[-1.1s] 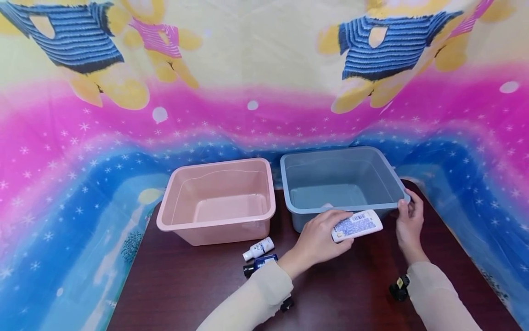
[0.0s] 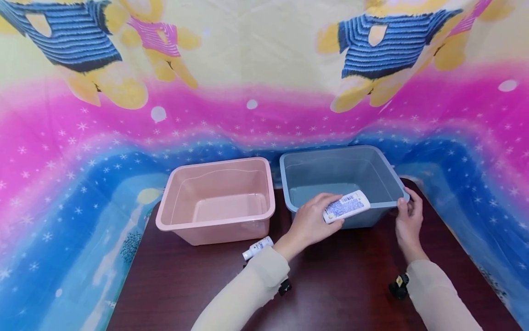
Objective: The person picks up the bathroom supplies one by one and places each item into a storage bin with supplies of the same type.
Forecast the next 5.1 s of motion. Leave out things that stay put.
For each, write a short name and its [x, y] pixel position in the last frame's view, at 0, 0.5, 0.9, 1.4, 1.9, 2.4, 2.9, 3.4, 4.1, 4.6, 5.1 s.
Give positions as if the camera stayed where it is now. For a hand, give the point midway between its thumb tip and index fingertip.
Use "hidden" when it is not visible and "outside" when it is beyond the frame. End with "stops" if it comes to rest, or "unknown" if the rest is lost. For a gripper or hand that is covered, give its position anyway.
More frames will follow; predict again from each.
white bottle with blue printed label: [346, 207] [342, 201] [338, 197] [335, 192] [333, 187] [332, 182] [331, 180] [330, 178] [328, 179] [326, 178] [322, 201]
left hand: [346, 208] [342, 203] [338, 199] [335, 195] [333, 190] [332, 185] [332, 183] [331, 181] [329, 182] [326, 180] [325, 178]

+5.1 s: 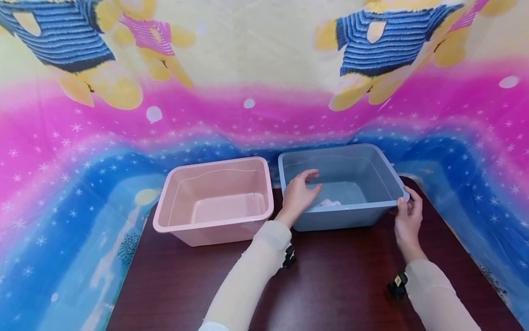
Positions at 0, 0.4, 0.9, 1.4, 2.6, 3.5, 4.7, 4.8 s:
left hand: [324, 178] [325, 176] [328, 176] [331, 178] [328, 196] [317, 211] [290, 238] [289, 240]

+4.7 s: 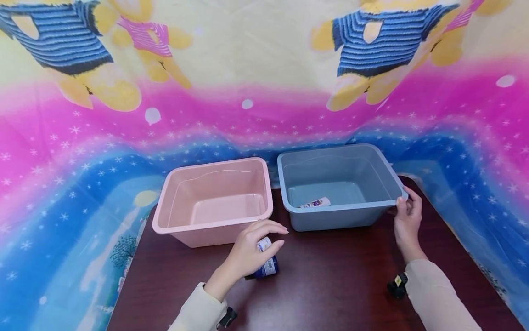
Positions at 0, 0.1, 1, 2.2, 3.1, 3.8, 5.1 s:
left hand: [289, 238] [288, 240] [280, 262] [268, 263] [266, 265] [268, 264] [271, 268]

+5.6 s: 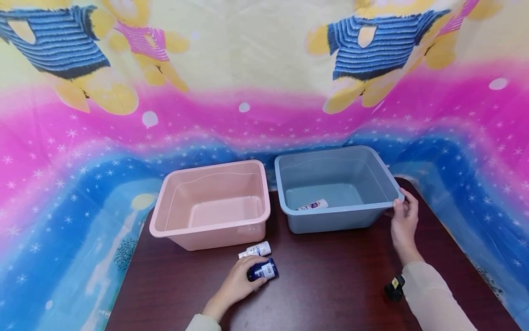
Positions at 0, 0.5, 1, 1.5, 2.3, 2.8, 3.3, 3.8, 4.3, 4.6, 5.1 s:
left hand: [269, 271] [269, 271] [269, 271] [269, 270] [269, 271] [267, 271] [267, 271] [264, 271] [257, 273] [252, 274] [248, 277]
right hand: [402, 195] [402, 195] [402, 195] [402, 195] [403, 195] [404, 194] [408, 196] [411, 207] [401, 220] [390, 226] [374, 230]

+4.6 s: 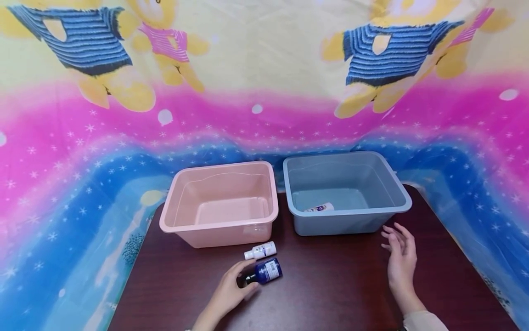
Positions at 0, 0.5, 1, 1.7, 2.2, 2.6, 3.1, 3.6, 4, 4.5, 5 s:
left hand: [259, 273] [255, 276] [255, 275] [258, 276] [259, 276] [258, 276] [258, 276] [260, 273] [266, 271] [268, 269] [270, 269]
right hand: [398, 231] [381, 234] [354, 239] [327, 243] [313, 242] [304, 231] [291, 225] [283, 221] [281, 218] [276, 214] [275, 210]

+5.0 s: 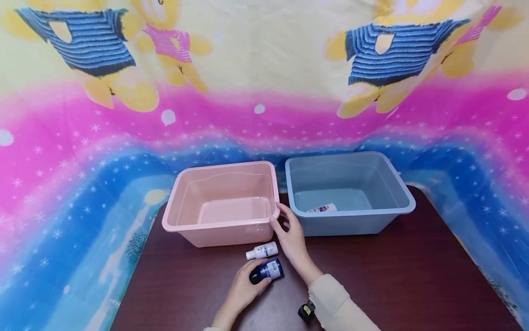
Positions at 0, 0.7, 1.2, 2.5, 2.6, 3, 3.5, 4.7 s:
dark blue bottle with black cap: [266, 271] [267, 271] [268, 271] [257, 271] [256, 271] [253, 267] [252, 259] [242, 253]
left hand: [271, 269] [276, 270] [276, 271] [265, 270] [264, 270] [260, 265] [260, 257] [250, 250]

